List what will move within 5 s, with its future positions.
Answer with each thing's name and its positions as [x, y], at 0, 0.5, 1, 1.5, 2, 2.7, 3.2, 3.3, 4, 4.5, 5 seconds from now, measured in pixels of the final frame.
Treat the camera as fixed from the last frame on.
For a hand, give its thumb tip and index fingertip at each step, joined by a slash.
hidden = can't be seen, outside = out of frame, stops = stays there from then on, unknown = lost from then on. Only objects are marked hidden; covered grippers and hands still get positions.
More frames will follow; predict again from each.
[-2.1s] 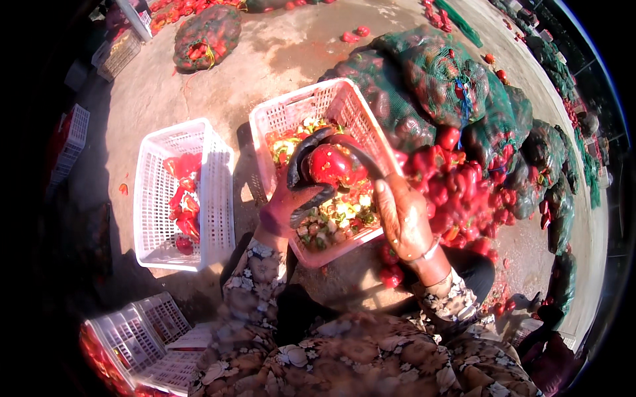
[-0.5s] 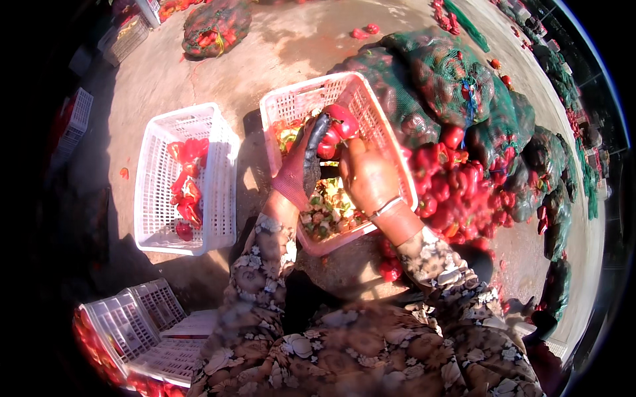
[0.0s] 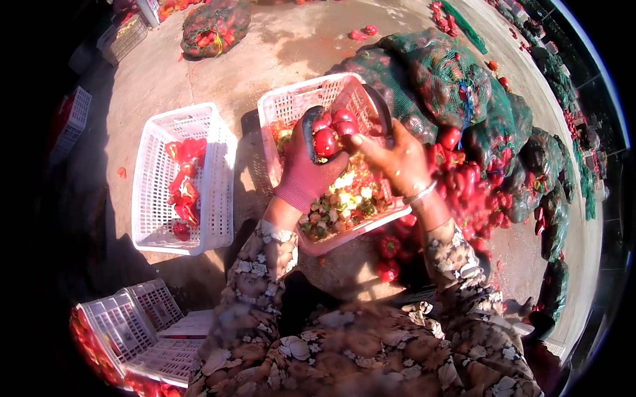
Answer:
curved knife: [383, 111] [379, 120] [395, 132] [390, 134] [397, 131] [393, 141] [378, 136] [377, 135] [371, 128] [371, 129] [345, 104]
round red bell pepper: [335, 132] [351, 148] [360, 161] [359, 151] [363, 152] [361, 150] [342, 146] [340, 144] [344, 142] [326, 144] [330, 135]
left hand: [349, 152]/[321, 112] [354, 168]/[344, 125] [356, 176]/[353, 132] [359, 159]/[349, 131] [354, 156]/[339, 128] [349, 159]/[325, 118] [326, 134]/[321, 122] [327, 134]/[320, 122] [327, 142]/[314, 112] [322, 137]/[307, 120] [323, 137]/[303, 114]
right hand: [360, 141]/[372, 124] [361, 153]/[362, 133] [386, 160]/[378, 150] [365, 171]/[374, 138] [399, 150]/[378, 147] [393, 152]/[373, 153] [381, 149]/[361, 145] [375, 150]/[356, 146] [377, 138]/[358, 141] [349, 158]/[359, 132] [343, 136]/[340, 125]

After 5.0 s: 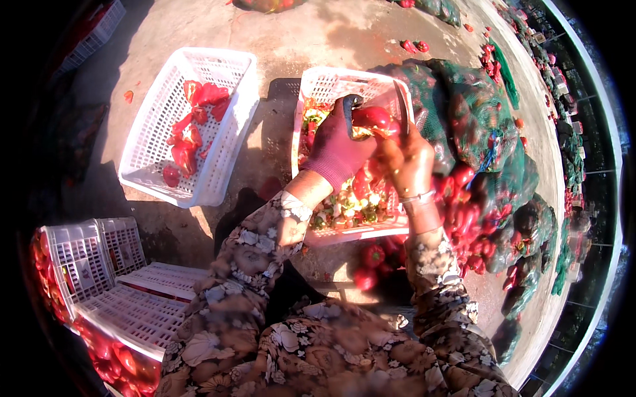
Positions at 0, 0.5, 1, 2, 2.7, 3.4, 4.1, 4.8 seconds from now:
curved knife: [403, 111] [433, 129] [440, 141] [453, 156] [443, 149] [438, 149] [391, 103] [334, 61]
round red bell pepper: [378, 135] [399, 147] [405, 156] [419, 159] [407, 154] [418, 143] [395, 103] [214, 97]
left hand: [372, 135]/[359, 104] [387, 147]/[378, 117] [385, 151]/[381, 128] [408, 151]/[399, 142] [382, 127]/[383, 120] [396, 171]/[395, 152] [363, 129]/[346, 108] [218, 92]/[195, 80]
right hand: [390, 141]/[390, 129] [412, 151]/[416, 144] [418, 160]/[417, 160] [426, 166]/[424, 165] [419, 160]/[416, 159] [412, 151]/[408, 159] [407, 110]/[392, 103] [317, 58]/[324, 72]

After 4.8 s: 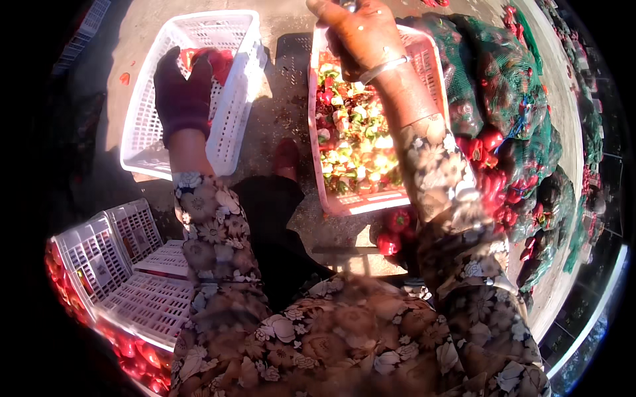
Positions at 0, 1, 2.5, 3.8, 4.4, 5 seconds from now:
curved knife: [349, 5] hidden [492, 167] [492, 153] [486, 142] [500, 156]
large red bell pepper: hidden hidden [454, 142] [429, 108] [458, 172] [464, 177]
white plastic crate with pepper pieces: [195, 95] [189, 96] [211, 97] stops
left hand: [205, 57]/[178, 50] [209, 137]/[207, 134] [441, 152]/[445, 98] [429, 102]/[417, 79] [455, 175]/[455, 138] [449, 168]/[455, 131]
right hand: [326, 1]/[336, 18] [383, 225]/[402, 212] [492, 195]/[479, 203] [454, 178]/[474, 166] [463, 194]/[468, 149] [475, 201]/[476, 165]

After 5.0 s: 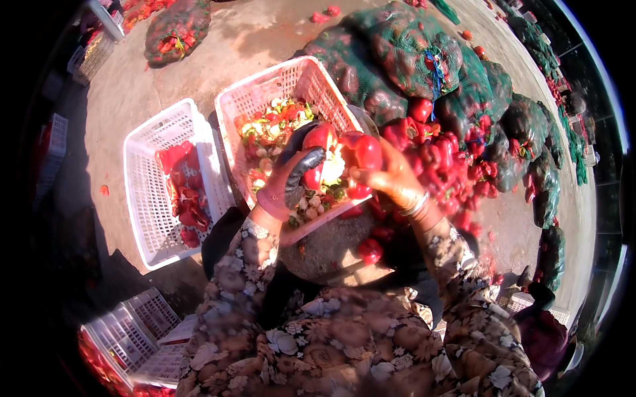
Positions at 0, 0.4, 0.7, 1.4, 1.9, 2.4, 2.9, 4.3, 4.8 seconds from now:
curved knife: [366, 121] [368, 130] [366, 115] [257, 58] [312, 101] [334, 95] [352, 103] [327, 143] [325, 139]
large red bell pepper: [342, 159] [334, 150] [319, 133] [257, 125] [298, 130] [309, 119] [325, 123] [312, 147] [307, 145]
left hand: [320, 159]/[318, 127] [329, 150]/[314, 126] [310, 135]/[293, 116] [262, 125]/[266, 120] [297, 138]/[293, 131] [304, 134]/[298, 136] [316, 138]/[306, 135] [307, 144]/[305, 145] [311, 148]/[307, 138]
right hand: [355, 172]/[355, 142] [345, 172]/[363, 141] [348, 146]/[358, 132] [250, 102]/[256, 82] [315, 137]/[318, 113] [323, 126]/[332, 113] [343, 131]/[354, 115] [331, 154]/[335, 136] [329, 149]/[333, 131]

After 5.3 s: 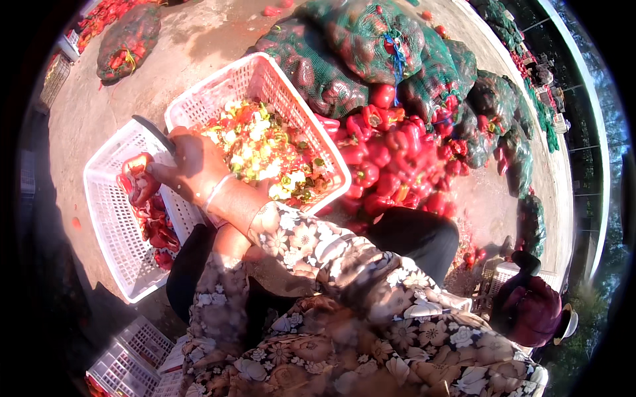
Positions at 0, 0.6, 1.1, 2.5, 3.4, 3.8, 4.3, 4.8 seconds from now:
curved knife: [155, 133] [413, 141] [404, 132] [305, 112] [330, 134] [349, 124] [310, 174] [326, 184]
orange-red bell pepper: hidden hidden [383, 140] [264, 138] [294, 171] [297, 164] [276, 163] [282, 173]
left hand: [272, 203]/[260, 186] [268, 177]/[264, 154] [296, 168]/[288, 147] [229, 139]/[248, 115] [288, 179]/[280, 146] [273, 167]/[264, 133] [285, 167]/[290, 147] [301, 202]/[301, 168]
right hand: [166, 160]/[185, 147] [399, 153]/[410, 149] [391, 138]/[392, 141] [283, 163]/[292, 124] [311, 187]/[305, 133] [331, 166]/[322, 133] [306, 184]/[307, 140] [313, 209]/[306, 148]

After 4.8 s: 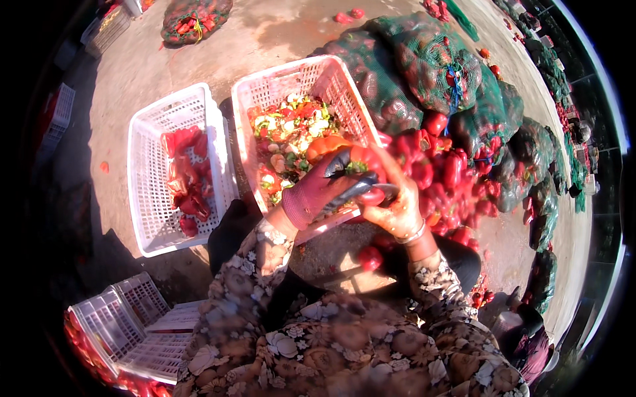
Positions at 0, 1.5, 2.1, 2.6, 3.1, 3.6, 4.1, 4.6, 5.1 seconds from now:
curved knife: [384, 187] [431, 197] [462, 287] [469, 321] [452, 169] [461, 160] [401, 156] [376, 163] hidden
orange-red bell pepper: [350, 167] [411, 202] [514, 316] [430, 354] hidden hidden hidden hidden hidden
long red bell pepper: hidden hidden hidden hidden [446, 170] [448, 163] [373, 179] [353, 178] [329, 168]
left hand: [359, 196]/[368, 166] [401, 208]/[406, 188] [359, 196]/[353, 198] [342, 236]/[339, 225] [323, 182]/[302, 158] [399, 183]/[394, 159] [363, 186]/[360, 167] [341, 181]/[341, 164] [346, 175]/[310, 163]
right hand: [367, 206]/[373, 152] [406, 213]/[404, 203] [501, 326]/[497, 322] [460, 322]/[461, 323] [445, 182]/[456, 176] [449, 176]/[443, 179] [415, 177]/[407, 176] [377, 190]/[379, 184] [344, 212]/[348, 201]

